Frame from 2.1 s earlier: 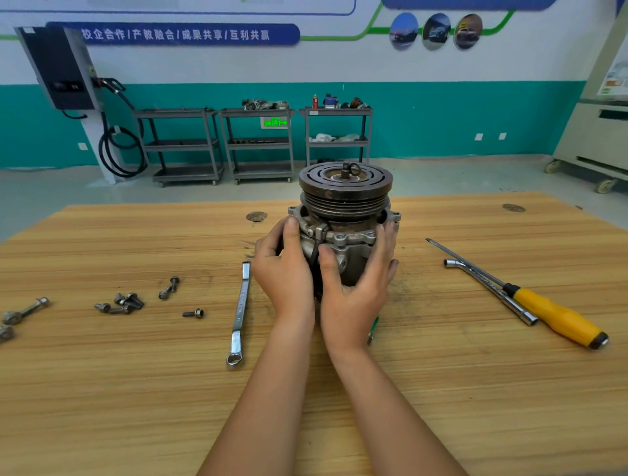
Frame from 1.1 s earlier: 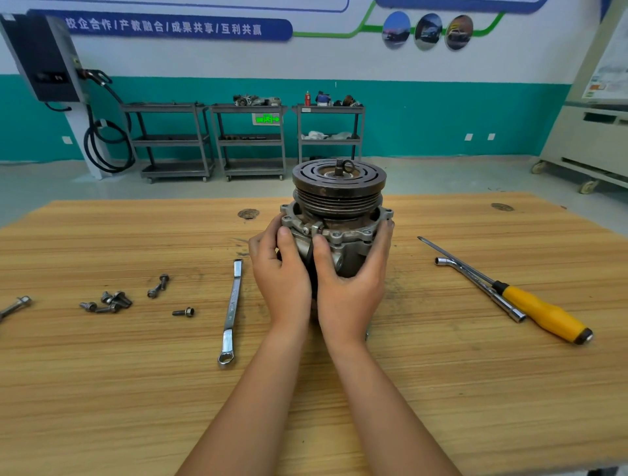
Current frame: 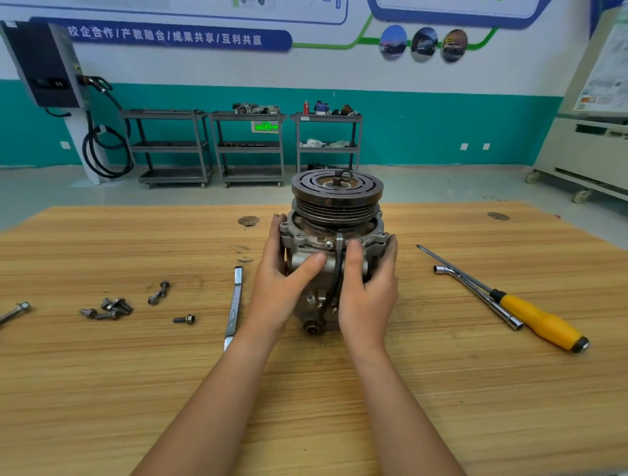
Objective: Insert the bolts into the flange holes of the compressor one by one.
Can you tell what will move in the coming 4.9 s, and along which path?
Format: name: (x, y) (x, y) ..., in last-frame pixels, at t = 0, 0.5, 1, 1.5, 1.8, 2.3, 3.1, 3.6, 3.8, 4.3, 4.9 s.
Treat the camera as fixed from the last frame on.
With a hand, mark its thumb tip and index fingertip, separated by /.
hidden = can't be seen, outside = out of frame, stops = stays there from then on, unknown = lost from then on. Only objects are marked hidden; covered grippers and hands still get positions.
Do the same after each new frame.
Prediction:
left hand: (326, 256)/(288, 209) (324, 255)/(307, 222) (321, 255)/(291, 215) (322, 253)/(282, 214) (317, 254)/(288, 216) (312, 235)/(292, 224) (311, 234)/(284, 256) (307, 233)/(282, 259) (305, 229)/(282, 258) (304, 235)/(300, 242) (131, 328)/(141, 320)
right hand: (349, 237)/(384, 225) (357, 241)/(372, 229) (356, 241)/(373, 229) (351, 238)/(369, 230) (360, 239)/(372, 230) (343, 239)/(391, 221) (345, 256)/(383, 219) (341, 251)/(383, 218) (342, 252)/(385, 219) (342, 255)/(385, 220) (348, 250)/(384, 224)

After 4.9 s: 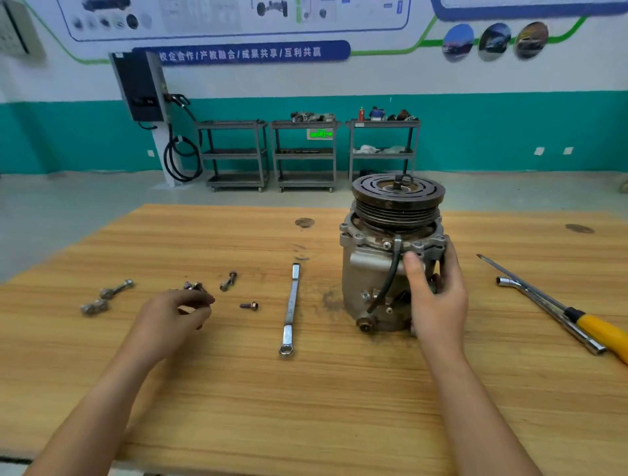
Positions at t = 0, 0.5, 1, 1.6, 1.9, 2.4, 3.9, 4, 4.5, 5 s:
short steel bolt: (250, 306) (293, 259) (344, 213) (346, 218) (346, 219) (345, 221) (377, 242) stops
left hand: (208, 307)/(216, 302) (290, 261)/(297, 257) (339, 205)/(346, 194) (345, 212)/(352, 208) (345, 214)/(353, 206) (343, 215)/(351, 217) (350, 239)/(346, 206) (344, 241)/(349, 215) (348, 239)/(339, 236) (348, 238)/(332, 234)
right hand: (405, 251)/(443, 228) (405, 255)/(440, 230) (406, 255)/(434, 230) (408, 260)/(432, 231) (410, 259)/(431, 231) (411, 261)/(433, 231) (387, 256)/(461, 226) (393, 254)/(461, 229) (393, 252)/(461, 232) (395, 249)/(458, 234)

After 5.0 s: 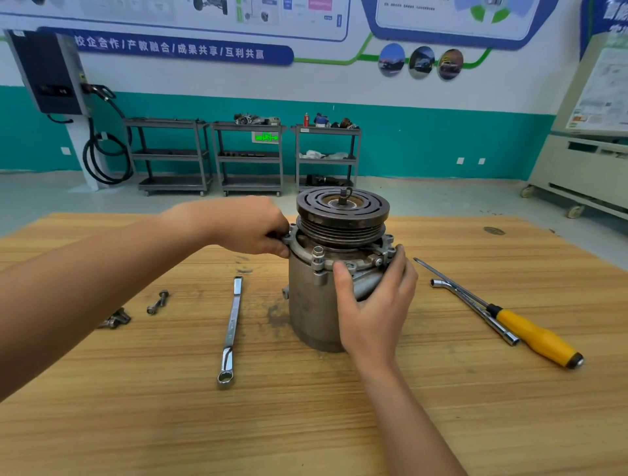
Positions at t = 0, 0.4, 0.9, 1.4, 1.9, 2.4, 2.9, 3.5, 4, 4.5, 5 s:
short steel bolt: (153, 308) (153, 308) (153, 308) (153, 308) (153, 308) (153, 308) (153, 308) (157, 307) (316, 244) (351, 248) (350, 255)
left hand: (291, 250)/(275, 246) (292, 249)/(277, 243) (292, 251)/(282, 254) (289, 228)/(291, 249) (282, 238)/(291, 234) (281, 238)/(291, 236) (285, 237)/(293, 235) (151, 306)/(149, 308) (309, 245)/(323, 246) (350, 241)/(354, 243) (351, 249)/(357, 240)
right hand: (338, 262)/(396, 243) (337, 258)/(394, 245) (335, 267)/(401, 242) (335, 270)/(363, 240) (360, 262)/(401, 242) (359, 277)/(384, 248) (352, 269)/(387, 245) (354, 280)/(388, 247) (356, 282)/(393, 251) (361, 288)/(393, 258) (361, 288)/(390, 261)

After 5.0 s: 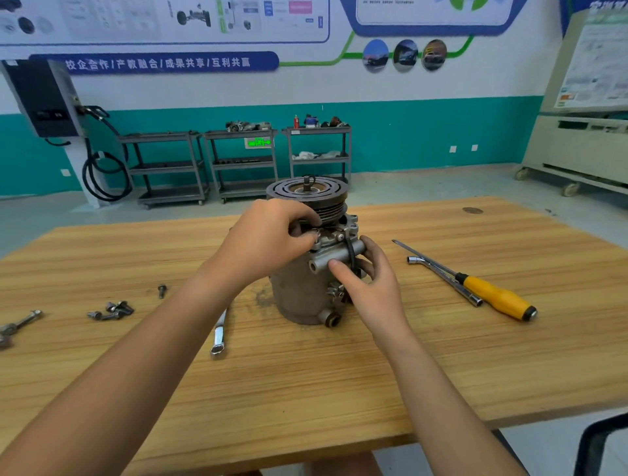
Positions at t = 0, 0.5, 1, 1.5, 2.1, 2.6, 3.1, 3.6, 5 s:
left hand: (315, 227)/(321, 219) (312, 243)/(255, 195) (335, 240)/(257, 187) (331, 242)/(280, 204) (329, 241)/(283, 201) (332, 242)/(269, 199) (330, 241)/(268, 196) (328, 241)/(272, 204) (256, 248)/(286, 219)
right hand: (330, 262)/(353, 236) (298, 273)/(363, 228) (298, 252)/(364, 209) (296, 257)/(367, 205) (298, 259)/(361, 208) (297, 258)/(341, 219) (306, 261)/(337, 218) (307, 260)/(337, 217) (320, 238)/(310, 225)

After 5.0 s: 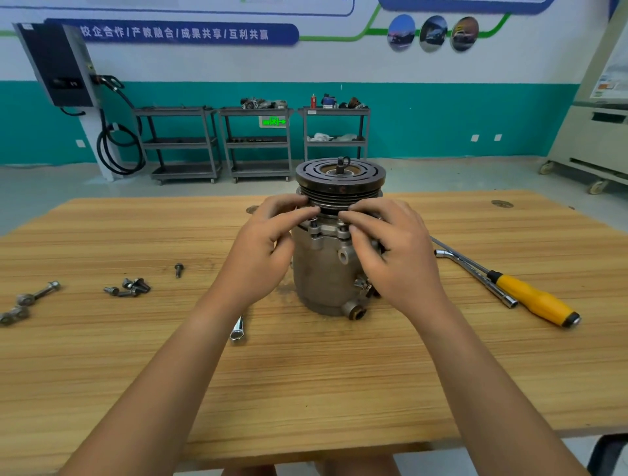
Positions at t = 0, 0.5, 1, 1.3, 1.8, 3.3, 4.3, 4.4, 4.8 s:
left hand: (282, 232)/(316, 203) (301, 227)/(307, 190) (289, 222)/(300, 209) (295, 217)/(289, 213) (300, 222)/(280, 221) (295, 226)/(271, 224) (292, 227)/(275, 230) (287, 208)/(281, 218) (296, 224)/(284, 232)
right hand: (354, 226)/(342, 211) (335, 240)/(357, 198) (328, 261)/(380, 217) (335, 261)/(373, 220) (336, 264)/(406, 198) (328, 263)/(380, 212) (337, 265)/(384, 209) stops

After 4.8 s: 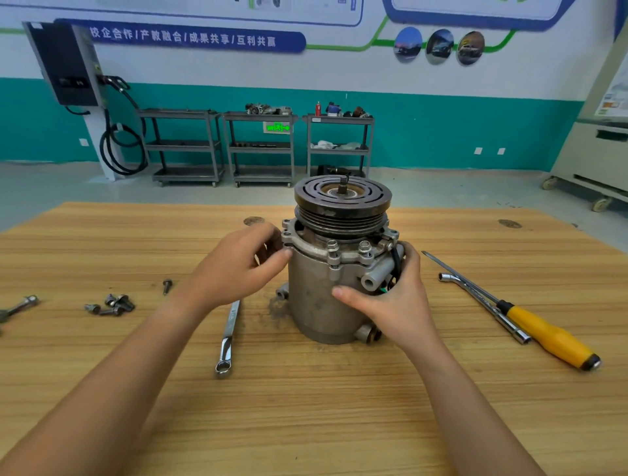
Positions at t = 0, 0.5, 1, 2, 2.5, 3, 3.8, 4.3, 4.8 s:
short steel bolt: (167, 287) (167, 287) (167, 287) (236, 245) (287, 222) (287, 229) stops
short steel bolt: (92, 308) (92, 308) (92, 308) (92, 308) (92, 308) (92, 308) (102, 305) (108, 303) (286, 206)
left hand: (293, 248)/(280, 254) (274, 238)/(281, 252) (138, 288)/(146, 287) (235, 237)/(239, 232) (287, 217)/(296, 210) (271, 226)/(289, 219) (96, 308)/(106, 294) (116, 309)/(111, 306) (282, 192)/(291, 190)
right hand: (335, 296)/(385, 234) (333, 296)/(382, 246) (351, 311)/(405, 234) (357, 311)/(401, 237) (358, 309)/(398, 238) (360, 309)/(399, 242) stops

